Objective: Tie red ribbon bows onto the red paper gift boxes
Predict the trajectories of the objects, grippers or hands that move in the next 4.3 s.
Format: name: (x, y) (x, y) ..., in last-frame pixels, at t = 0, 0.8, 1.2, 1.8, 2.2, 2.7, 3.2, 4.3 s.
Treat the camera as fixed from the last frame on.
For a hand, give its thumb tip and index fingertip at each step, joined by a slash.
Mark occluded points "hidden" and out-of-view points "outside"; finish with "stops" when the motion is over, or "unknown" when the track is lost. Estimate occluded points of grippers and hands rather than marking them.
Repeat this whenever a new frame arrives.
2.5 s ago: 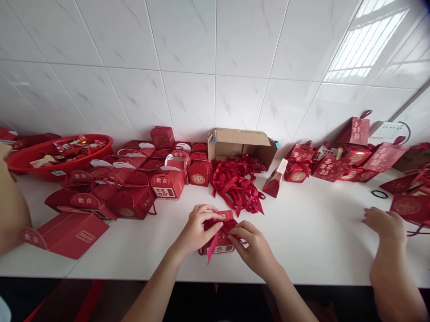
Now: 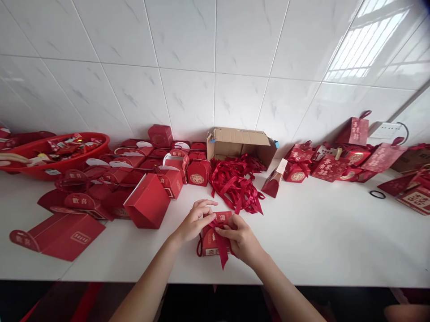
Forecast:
left hand: (214, 214)/(211, 224) (216, 221)/(220, 216) (221, 223)/(216, 221) (220, 222)/(216, 222) (223, 222)/(215, 222) (222, 224)/(216, 223) (219, 225)/(216, 225) (191, 211)/(192, 205)
right hand: (226, 229)/(212, 230) (222, 231)/(211, 235) (227, 229)/(215, 234) (232, 222)/(228, 222) (231, 222)/(228, 223) (233, 225)/(236, 227) (231, 225)/(234, 228) (227, 260)/(229, 208)

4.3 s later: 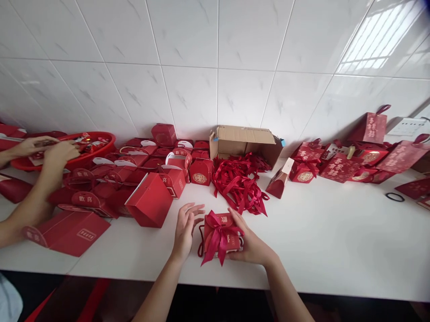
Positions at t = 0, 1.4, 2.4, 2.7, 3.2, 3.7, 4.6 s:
red gift box with cord handle: (222, 235) (357, 185) (357, 185) (357, 185) (357, 185) (357, 185) hidden
plain red tapered gift box: (150, 201) (256, 238) (288, 173) stops
small red box with cream top: (280, 179) (280, 179) (271, 172) stops
left hand: (192, 212)/(194, 205) (261, 295)/(250, 242) (257, 304)/(261, 268) (257, 299)/(260, 268) (258, 302)/(260, 269) (255, 292)/(259, 269) (170, 230)/(154, 218)
right hand: (228, 262)/(231, 209) (240, 268)/(258, 238) (277, 187)/(298, 179) (269, 189)/(300, 184) (274, 188)/(281, 189) (278, 184)/(280, 185) (242, 230)/(243, 232)

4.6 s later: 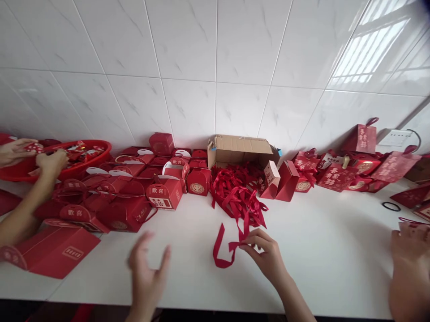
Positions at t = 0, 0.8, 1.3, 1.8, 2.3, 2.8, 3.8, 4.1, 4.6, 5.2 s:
red gift box with rounded flaps: (54, 250) (156, 248) (210, 246) (214, 247) (214, 248) (211, 248) (217, 254) stops
red satin ribbon: hidden hidden (280, 241) (277, 244) (275, 245) (283, 268) (214, 236) (214, 237) stops
red satin ribbon: (228, 254) (234, 276) stops

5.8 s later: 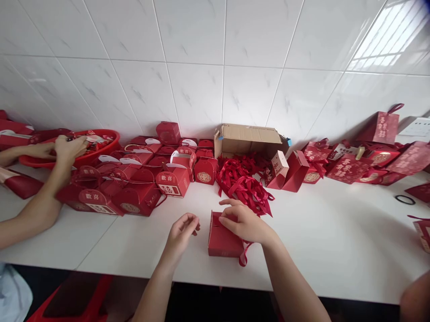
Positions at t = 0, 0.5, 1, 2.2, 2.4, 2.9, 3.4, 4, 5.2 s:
red satin ribbon: (220, 221) (219, 221) (217, 222) (209, 223) (217, 222) (226, 222) stops
left hand: (199, 218)/(199, 225) (209, 224)/(205, 221) (207, 225)/(203, 219) (167, 228)/(162, 231) (182, 219)/(181, 218) (209, 217)/(198, 227) (208, 222)/(197, 229) (194, 220)/(190, 218) (178, 224)/(180, 215)
right hand: (222, 220)/(226, 230) (222, 222)/(226, 234) (219, 222)/(226, 235) (252, 218)/(247, 216) (247, 230)/(244, 224) (250, 221)/(259, 235) (247, 223)/(255, 233) (261, 222)/(262, 216) (277, 226)/(274, 225)

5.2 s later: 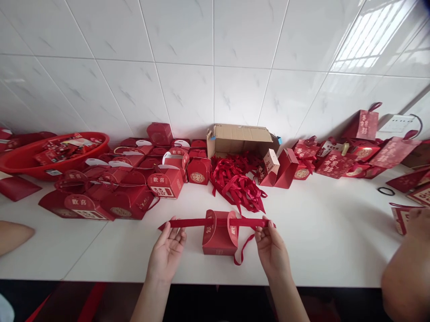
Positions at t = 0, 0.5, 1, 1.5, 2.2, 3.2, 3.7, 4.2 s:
red satin ribbon: (219, 222) (220, 220) (220, 225) (220, 226) (223, 189) (221, 226) stops
left hand: (171, 226)/(173, 218) (168, 200)/(168, 197) (203, 173)/(211, 169) (207, 176)/(218, 175) (223, 187)/(225, 178) (158, 223)/(158, 214) (213, 226)/(211, 212) (213, 224)/(219, 213)
right hand: (269, 222)/(266, 222) (279, 201)/(271, 200) (250, 176)/(242, 181) (253, 171)/(244, 182) (234, 187)/(223, 186) (293, 227)/(291, 226) (236, 233)/(235, 214) (227, 230)/(229, 211)

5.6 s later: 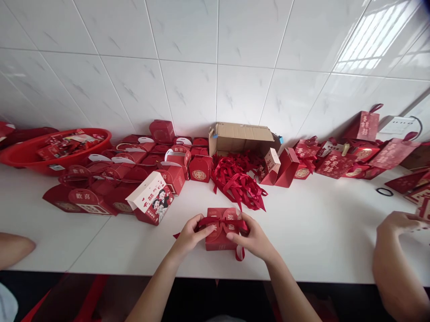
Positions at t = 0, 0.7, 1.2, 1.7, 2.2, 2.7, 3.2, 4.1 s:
red satin ribbon: (222, 223) (222, 223) (222, 222) (222, 222) (225, 217) (225, 218) (219, 216) (225, 213)
left hand: (215, 224)/(210, 227) (216, 225)/(212, 224) (213, 225)/(201, 230) (211, 226)/(202, 215) (221, 213)/(219, 203) (209, 215)/(206, 211) (214, 217)/(206, 233) (219, 221)/(217, 221)
right hand: (229, 231)/(235, 226) (225, 232)/(225, 224) (241, 218)/(248, 229) (251, 219)/(251, 230) (243, 223)/(240, 223) (229, 219)/(225, 225) (225, 219)/(221, 221) (227, 218)/(231, 215)

